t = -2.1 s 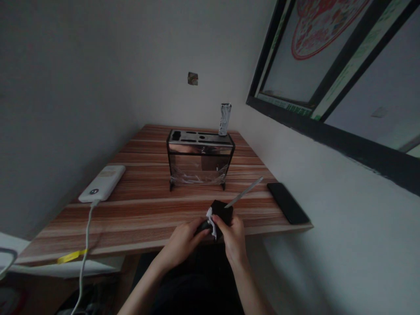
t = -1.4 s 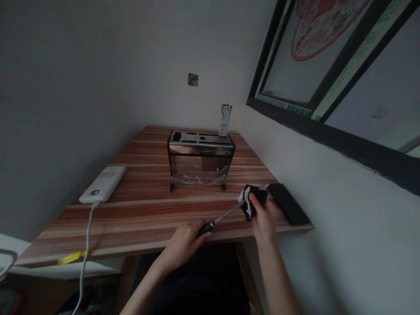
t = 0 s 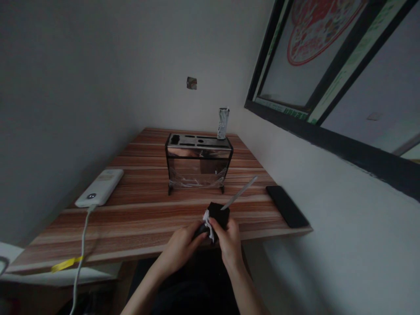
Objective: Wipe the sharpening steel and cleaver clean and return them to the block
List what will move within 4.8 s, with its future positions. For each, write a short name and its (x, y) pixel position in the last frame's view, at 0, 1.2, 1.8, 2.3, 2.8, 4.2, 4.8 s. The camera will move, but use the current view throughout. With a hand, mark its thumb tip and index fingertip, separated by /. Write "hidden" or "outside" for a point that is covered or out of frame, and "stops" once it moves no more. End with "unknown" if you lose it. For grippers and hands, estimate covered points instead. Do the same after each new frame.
black-handled sharpening steel: (225, 207) (222, 218) (222, 220) (214, 220) (226, 207) (222, 219) (222, 217)
black and white cloth: (217, 218) (247, 204) (266, 195) (227, 212) (217, 218) (250, 203) (295, 188)
left hand: (205, 234)/(208, 226) (206, 236)/(206, 237) (206, 238)/(204, 240) (205, 235)/(206, 235) (204, 235)/(207, 228) (206, 236)/(207, 235) (204, 236)/(206, 235)
right hand: (210, 218)/(210, 214) (244, 199)/(244, 197) (267, 188)/(266, 186) (223, 209)/(223, 206) (210, 219)/(211, 214) (248, 196)/(248, 194) (298, 181)/(298, 179)

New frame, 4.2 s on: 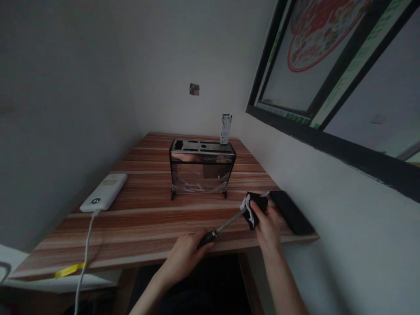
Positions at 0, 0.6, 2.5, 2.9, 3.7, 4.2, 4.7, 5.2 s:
black-handled sharpening steel: (226, 225) (225, 223) (169, 104) (182, 70) (192, 86) (197, 91) (204, 119) (204, 141)
black and white cloth: (254, 208) (299, 193) (228, 211) (230, 217) (228, 223) (227, 221) (225, 219) (214, 223)
left hand: (209, 243)/(210, 242) (208, 243)/(209, 242) (146, 74)/(137, 78) (165, 19)/(160, 31) (186, 41)/(182, 53) (194, 53)/(188, 65) (206, 95)/(201, 102) (208, 130)/(205, 132)
right hand: (251, 202)/(252, 199) (303, 186)/(302, 185) (241, 214)/(234, 207) (237, 217)/(235, 204) (236, 211)/(233, 198) (235, 212)/(232, 198) (234, 212)/(232, 198) (218, 213)/(216, 198)

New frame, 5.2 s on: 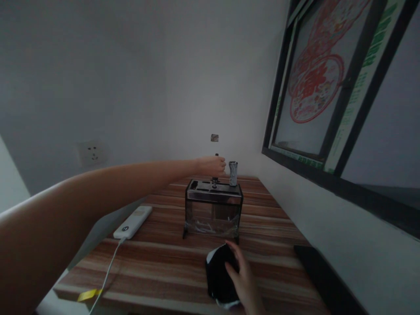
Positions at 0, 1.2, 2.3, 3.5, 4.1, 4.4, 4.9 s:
black-handled sharpening steel: (215, 182) (214, 192) (215, 185) stops
black and white cloth: (222, 275) (210, 273) stops
steel cleaver with patterned handle: (233, 182) (233, 182) (233, 182) (233, 181) (230, 163) (244, 139) (286, 111)
left hand: (219, 172)/(216, 175) (222, 181)/(220, 185) (182, 205)/(184, 206) (182, 205)/(184, 207) (178, 202)/(180, 204) stops
right hand: (227, 261)/(226, 243) (231, 258)/(227, 257) (233, 181)/(229, 183) (230, 174)/(233, 178) (234, 138)/(242, 145) (259, 109)/(264, 115) (310, 137)/(319, 144)

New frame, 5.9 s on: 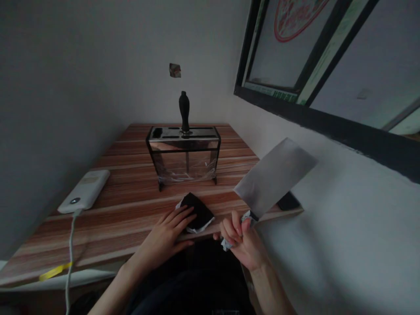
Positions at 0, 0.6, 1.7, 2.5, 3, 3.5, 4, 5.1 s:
black and white cloth: (196, 213) (179, 228) (188, 206) (190, 200) (177, 164) (167, 154) (200, 199) (170, 146)
steel cleaver with patterned handle: (269, 186) (234, 198) (179, 182) (178, 178) (194, 191) (192, 189) (188, 178) (195, 189)
left hand: (190, 240)/(197, 217) (175, 236)/(177, 233) (186, 228)/(204, 212) (190, 219)/(207, 203) (182, 184)/(195, 166) (177, 173)/(185, 156) (202, 217)/(214, 200) (177, 166)/(189, 148)
right hand: (246, 220)/(241, 235) (229, 237)/(235, 250) (204, 223)/(212, 229) (207, 222)/(214, 222) (205, 222)/(207, 218) (206, 221)/(208, 219) (206, 219)/(219, 223) (208, 229)/(212, 223)

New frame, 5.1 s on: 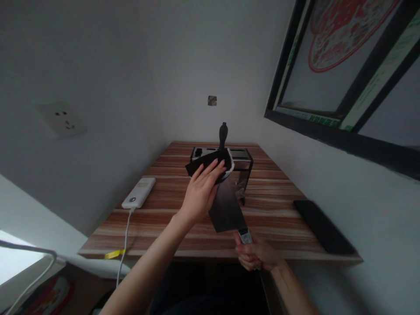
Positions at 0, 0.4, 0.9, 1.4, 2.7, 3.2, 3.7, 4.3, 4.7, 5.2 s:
black and white cloth: (211, 165) (226, 176) (240, 219) (238, 215) (228, 178) (238, 221) (237, 220) (226, 195) (216, 167) (222, 176)
steel cleaver with patterned handle: (226, 207) (236, 206) (232, 195) (231, 192) (238, 206) (229, 196) (229, 195) (223, 179) (231, 204) (235, 206)
left hand: (215, 183)/(226, 169) (229, 195)/(242, 181) (242, 239)/(254, 228) (240, 235)/(253, 223) (231, 196)/(244, 184) (239, 242)/(253, 230) (238, 242)/(251, 229) (229, 215)/(240, 200) (221, 183)/(230, 169) (227, 194)/(237, 179)
right hand: (238, 250)/(241, 246) (243, 246)/(244, 243) (242, 243)/(257, 252) (241, 241)/(255, 251) (242, 244)/(244, 242) (240, 245)/(255, 253) (238, 244)/(255, 252) (238, 243)/(240, 242) stops

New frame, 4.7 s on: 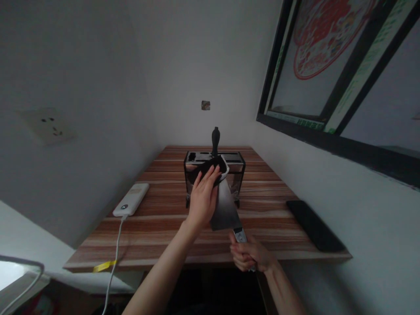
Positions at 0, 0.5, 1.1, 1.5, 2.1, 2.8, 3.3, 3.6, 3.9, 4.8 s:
black and white cloth: (209, 171) (215, 180) (228, 222) (228, 222) (223, 199) (209, 164) (223, 199) (230, 223) (230, 224) (217, 191)
steel cleaver with patterned handle: (225, 207) (229, 209) (223, 198) (224, 198) (217, 181) (226, 206) (219, 182) (221, 199) (221, 199) (229, 213)
left hand: (215, 186)/(222, 172) (221, 197)/(229, 182) (231, 244)/(241, 228) (231, 245)/(242, 227) (226, 216)/(236, 201) (215, 179)/(221, 164) (226, 218)/(238, 204) (231, 244)/(244, 232) (232, 245)/(244, 233) (219, 208)/(231, 194)
right hand: (233, 249)/(237, 246) (233, 247)/(235, 244) (234, 244)/(249, 254) (234, 245)/(249, 255) (234, 246)/(238, 247) (234, 248)/(239, 246) (235, 245)/(237, 245) (233, 247)/(245, 253) (233, 248)/(247, 254) (233, 248)/(236, 244)

